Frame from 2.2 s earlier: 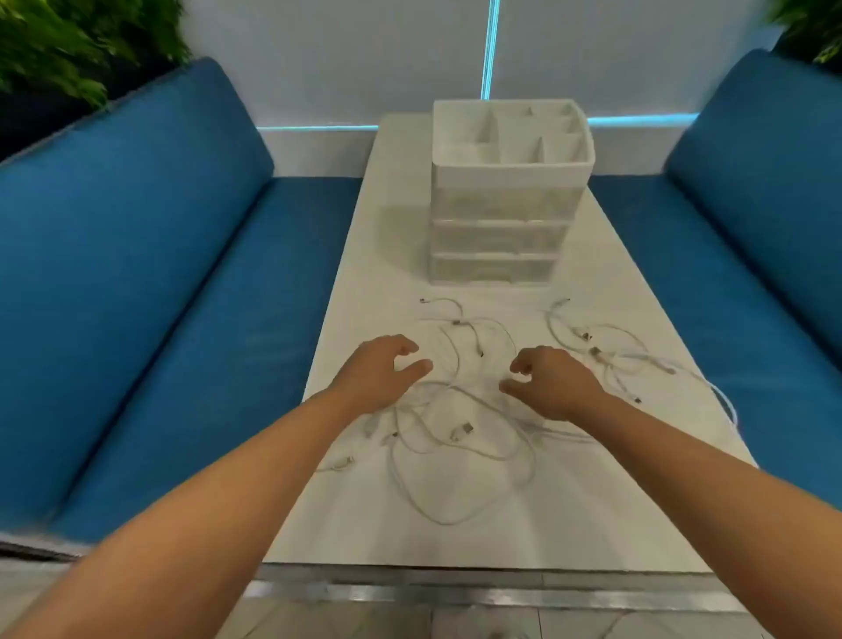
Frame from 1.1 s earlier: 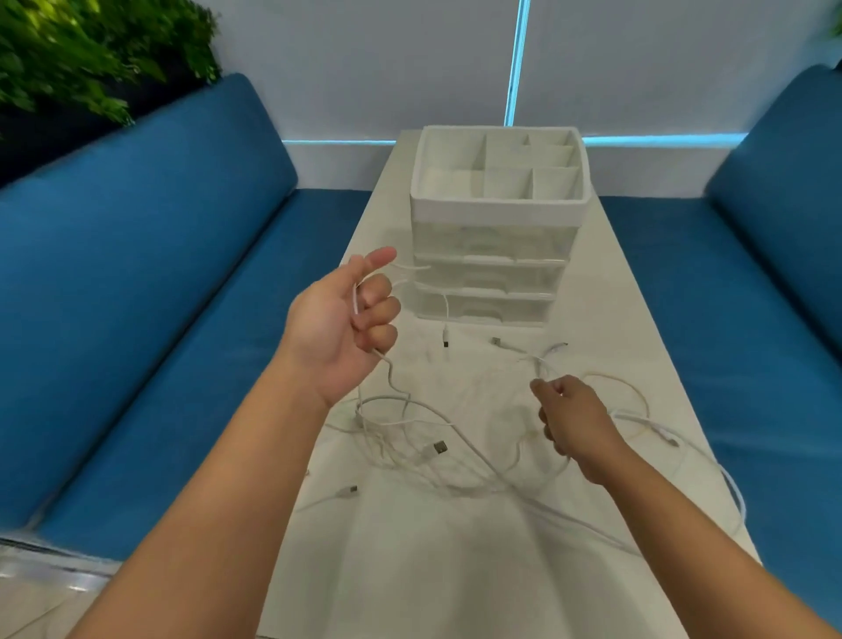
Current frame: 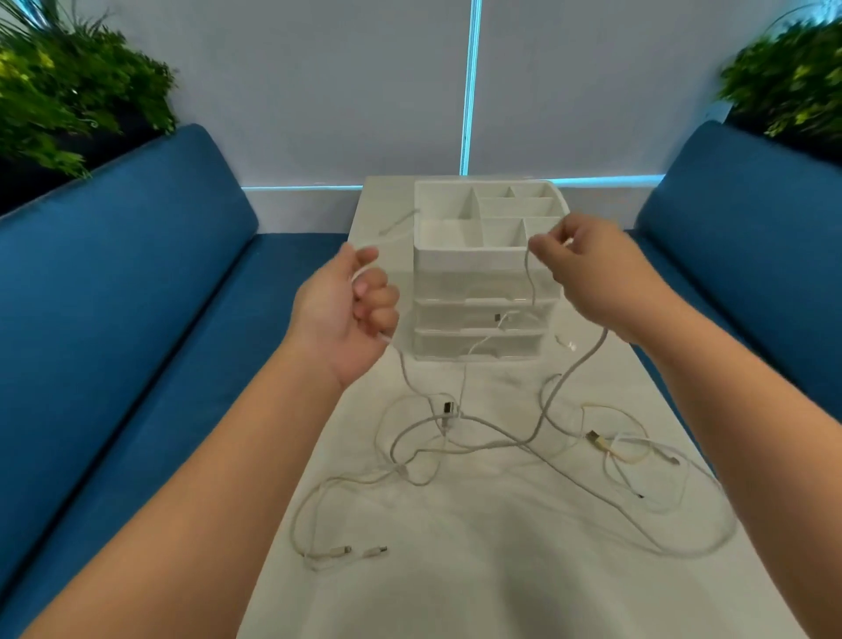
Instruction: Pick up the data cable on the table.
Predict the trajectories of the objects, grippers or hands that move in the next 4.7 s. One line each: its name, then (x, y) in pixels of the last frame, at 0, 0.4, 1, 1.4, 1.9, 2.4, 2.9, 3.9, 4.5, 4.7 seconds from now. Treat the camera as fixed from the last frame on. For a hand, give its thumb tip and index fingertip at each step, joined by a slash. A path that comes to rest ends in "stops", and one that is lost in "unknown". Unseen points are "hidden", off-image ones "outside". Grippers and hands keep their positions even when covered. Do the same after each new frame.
bunch of tangled white data cables: (487, 437) (494, 422) (475, 458) (472, 459) (465, 444) (475, 411) (473, 446) (486, 419) (446, 410) (426, 399)
left hand: (354, 249)/(374, 259) (345, 222)/(351, 226) (446, 281)/(481, 280) (435, 253)/(470, 246) (434, 275)/(445, 269) (354, 320)/(370, 324) (347, 338)/(363, 342) (445, 295)/(472, 306) (403, 287)/(429, 311) (363, 286)/(386, 313)
right hand: (534, 233)/(541, 255) (601, 255)/(607, 275) (454, 290)/(458, 307) (465, 304)/(467, 313) (449, 447)/(453, 426) (558, 336)/(547, 342) (559, 326)/(540, 333) (435, 292)/(475, 258) (431, 296)/(467, 273) (460, 290)/(484, 267)

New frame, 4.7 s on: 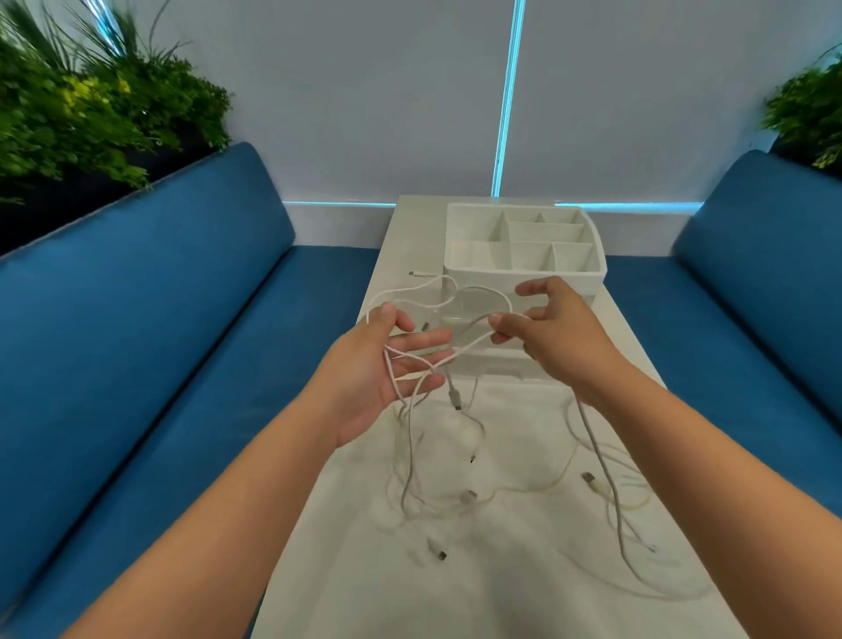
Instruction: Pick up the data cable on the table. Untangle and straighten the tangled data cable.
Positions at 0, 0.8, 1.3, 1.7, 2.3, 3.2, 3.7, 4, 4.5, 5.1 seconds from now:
bunch of tangled white data cables: (447, 415) (510, 423) (504, 440) (477, 473) (475, 423) (505, 480) (462, 405) (450, 384) (462, 328) (477, 460)
left hand: (393, 303)/(414, 330) (489, 296)/(500, 311) (481, 337)/(512, 343) (444, 363)/(474, 367) (383, 346)/(407, 341) (504, 306)/(528, 349) (444, 235)/(441, 269) (451, 195)/(450, 235) (476, 115)/(452, 120) (502, 339)/(514, 374)
right hand: (486, 311)/(510, 290) (503, 188)/(487, 179) (508, 257)/(500, 270) (541, 473)/(520, 436) (609, 306)/(608, 309) (527, 372)/(504, 353) (528, 474)/(533, 442) (516, 473)/(532, 466) (537, 491)/(543, 501) (561, 335)/(547, 344)

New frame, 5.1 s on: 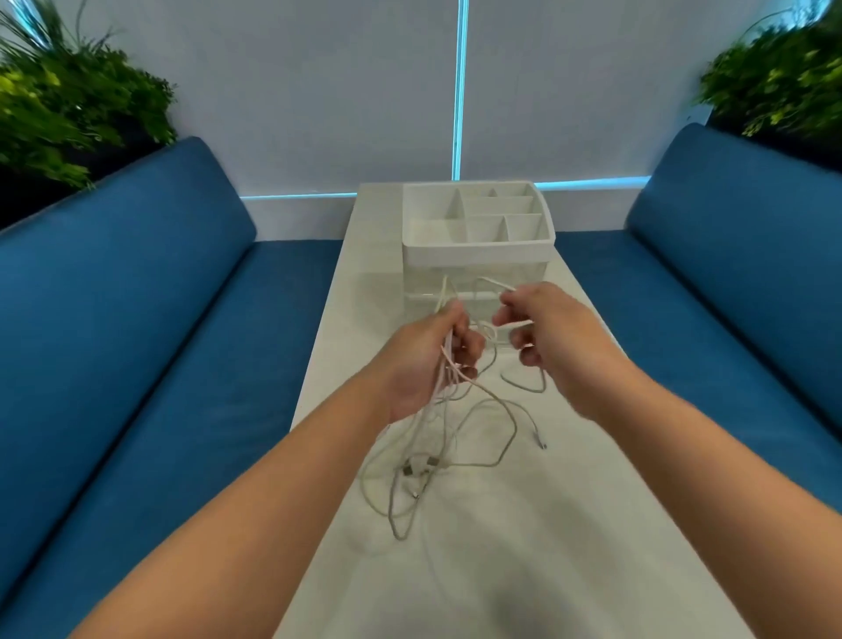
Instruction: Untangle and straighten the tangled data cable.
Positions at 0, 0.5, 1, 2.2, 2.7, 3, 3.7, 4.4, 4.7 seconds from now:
bunch of tangled white data cables: (441, 415) (459, 449) (467, 416) (441, 379) (408, 379) (413, 366) (462, 412) (490, 437) (512, 420)
left hand: (457, 302)/(469, 333) (466, 310)/(486, 305) (457, 284)/(494, 285) (414, 201)/(404, 219) (394, 201)/(399, 213) (354, 211)/(387, 210) (425, 260)/(430, 270) (475, 290)/(493, 306) (481, 283)/(510, 284)
right hand: (509, 293)/(497, 302) (461, 325)/(446, 332) (454, 314)/(450, 314) (497, 246)/(480, 272) (444, 335)/(435, 344) (549, 303)/(531, 310) (561, 244)/(538, 241) (515, 267)/(506, 280) (495, 300)/(472, 267)

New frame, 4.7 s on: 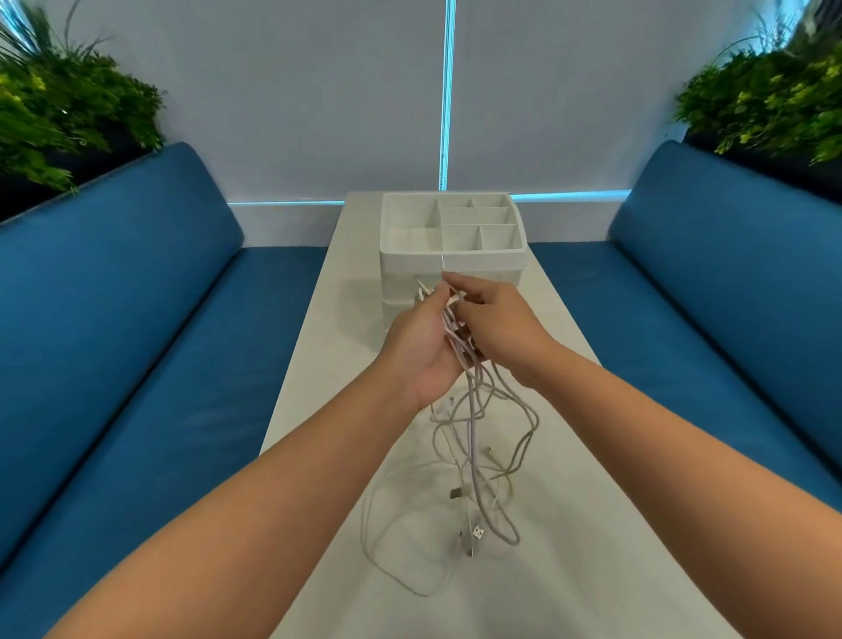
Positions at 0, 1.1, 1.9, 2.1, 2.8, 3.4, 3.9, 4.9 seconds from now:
bunch of tangled white data cables: (476, 422) (422, 352) (426, 322) (425, 322) (420, 352) (433, 446) (448, 459) (457, 452)
left hand: (447, 289)/(476, 290) (385, 228)/(387, 224) (362, 200)/(369, 206) (355, 190)/(363, 197) (363, 202)/(378, 224) (455, 335)/(460, 360) (493, 401)/(480, 428) (444, 343)/(467, 361)
right hand: (461, 305)/(441, 273) (428, 366)/(433, 322) (451, 381)/(478, 399) (455, 367)/(483, 393) (455, 446)/(457, 406) (403, 328)/(414, 348) (430, 325)/(426, 341) (448, 318)/(435, 336)

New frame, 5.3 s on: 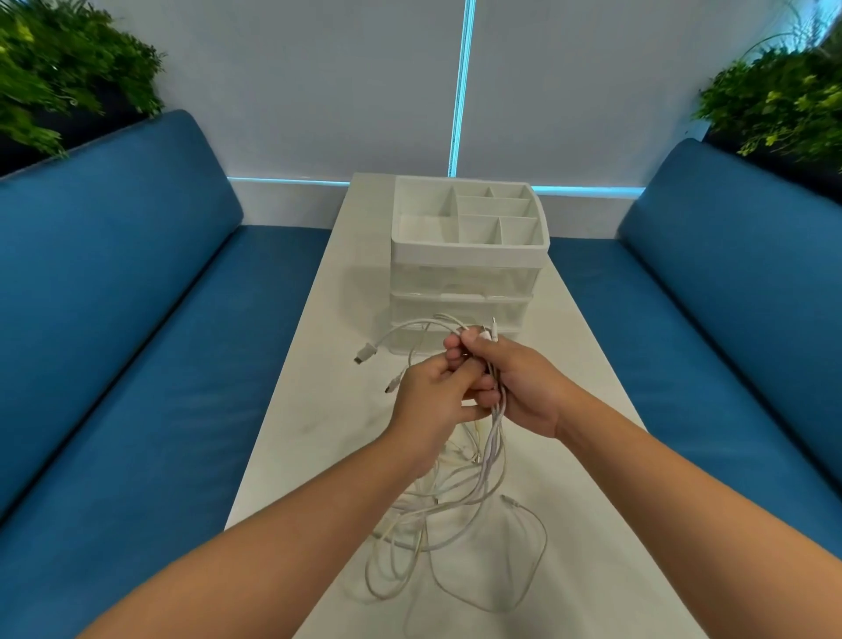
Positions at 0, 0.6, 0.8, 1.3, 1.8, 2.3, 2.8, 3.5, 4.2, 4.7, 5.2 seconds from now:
bunch of tangled white data cables: (460, 474) (462, 469) (459, 471) (463, 478) (464, 474) (450, 487) (449, 481) (449, 466) (436, 483) (430, 494) (428, 491)
left hand: (480, 358)/(491, 362) (395, 348)/(410, 331) (345, 321)/(396, 326) (391, 327)/(408, 341) (376, 329)/(401, 337) (393, 326)/(443, 332) (399, 333)/(431, 350) (383, 348)/(401, 363) (413, 365)/(435, 380) (393, 381)/(413, 389) (366, 379)/(377, 384)
right hand: (460, 333)/(445, 346) (467, 352)/(466, 374) (464, 368)/(457, 390) (468, 383)/(453, 405) (507, 404)/(499, 433) (439, 391)/(454, 418) (416, 384)/(422, 419) (473, 374)/(475, 410) (419, 372)/(424, 411) (419, 417)/(417, 420) (447, 427)/(463, 445)

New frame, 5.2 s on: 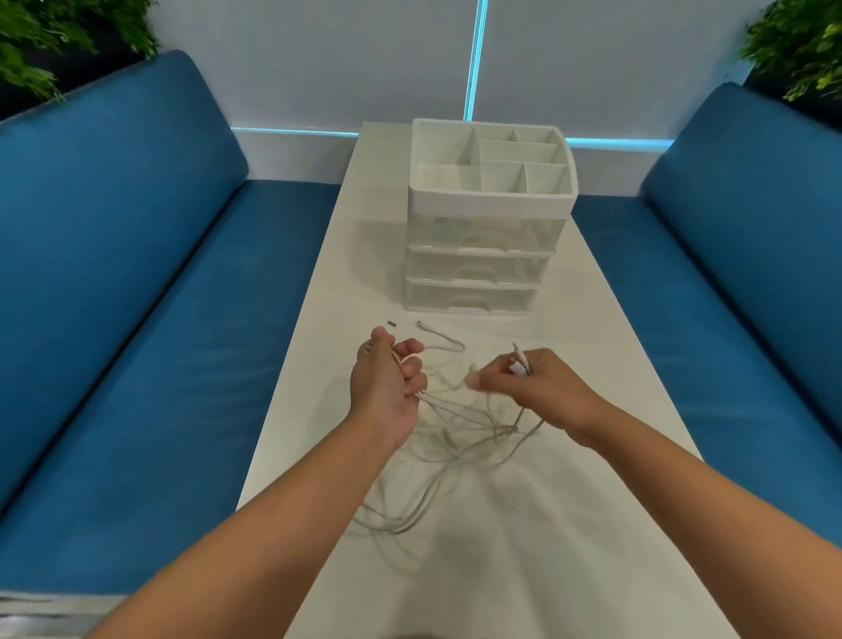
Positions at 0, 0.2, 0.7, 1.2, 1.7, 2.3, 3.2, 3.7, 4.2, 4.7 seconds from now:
bunch of tangled white data cables: (447, 441) (456, 417) (462, 418) (448, 413) (450, 387) (446, 393) (448, 384) (457, 374) (458, 371) (449, 376)
left hand: (384, 331)/(395, 337) (419, 325)/(436, 344) (430, 325)/(456, 347) (434, 332)/(452, 352) (422, 305)/(429, 320) (408, 317)/(425, 335) (424, 324)/(435, 310) (384, 308)/(396, 300) (402, 302)/(413, 293) (426, 305)/(439, 293)
right hand: (468, 380)/(483, 398) (444, 348)/(498, 361) (429, 324)/(455, 364) (449, 329)/(473, 346) (455, 328)/(487, 348) (441, 362)/(485, 367) (449, 361)/(490, 366) (512, 314)/(526, 332) (472, 327)/(489, 345) (440, 359)/(461, 376)

